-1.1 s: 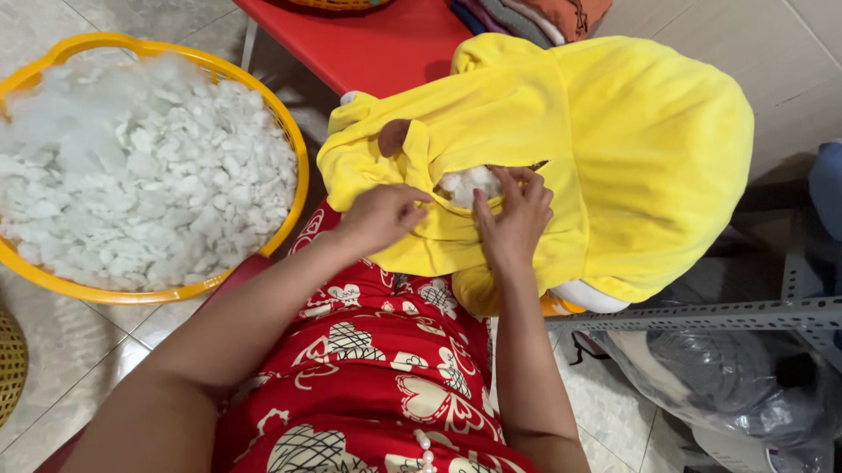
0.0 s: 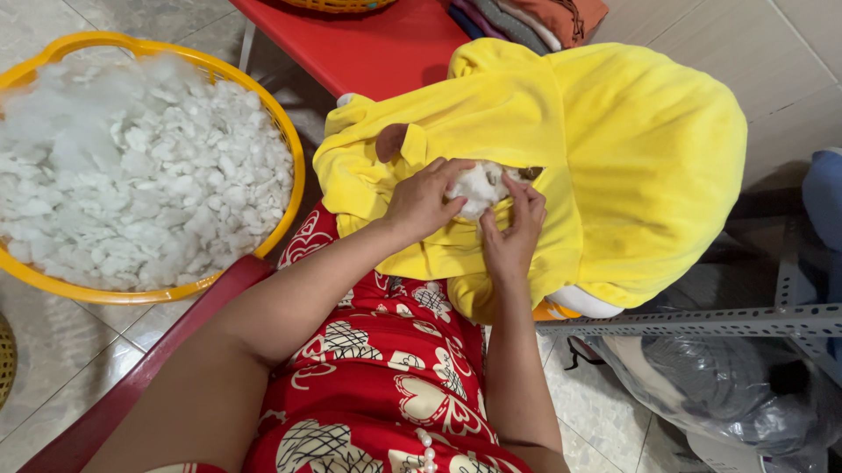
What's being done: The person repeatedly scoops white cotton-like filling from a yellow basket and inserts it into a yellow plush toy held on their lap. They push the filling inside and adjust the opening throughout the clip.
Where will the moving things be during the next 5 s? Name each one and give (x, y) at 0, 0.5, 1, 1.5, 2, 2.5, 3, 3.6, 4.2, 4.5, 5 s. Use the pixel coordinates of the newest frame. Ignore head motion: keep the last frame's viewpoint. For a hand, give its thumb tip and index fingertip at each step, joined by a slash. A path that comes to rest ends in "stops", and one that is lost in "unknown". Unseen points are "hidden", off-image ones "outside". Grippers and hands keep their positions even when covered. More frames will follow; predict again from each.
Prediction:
yellow plush toy: (555, 176) (556, 171) (555, 175) (547, 172) (548, 170) (566, 168) (562, 169) (566, 172) (575, 175) (581, 169) (564, 168)
clump of white stuffing: (476, 188) (476, 183) (479, 194) (466, 184) (468, 180) (483, 177) stops
left hand: (462, 203)/(469, 167) (444, 228)/(444, 200) (447, 256)/(457, 228) (438, 194)/(436, 159) (446, 195)/(449, 157) (444, 197)/(447, 139) (461, 185)/(474, 140) (457, 195)/(467, 139) (449, 181)/(451, 122) (454, 197)/(455, 145) (457, 180)/(466, 152)
right hand: (486, 213)/(500, 181) (483, 215)/(491, 213) (470, 208)/(491, 187) (455, 200)/(471, 170) (459, 202)/(478, 169) (443, 199)/(475, 156) (461, 188)/(491, 148) (462, 190)/(495, 152) (460, 192)/(495, 152) (466, 197)/(498, 158) (463, 196)/(476, 168)

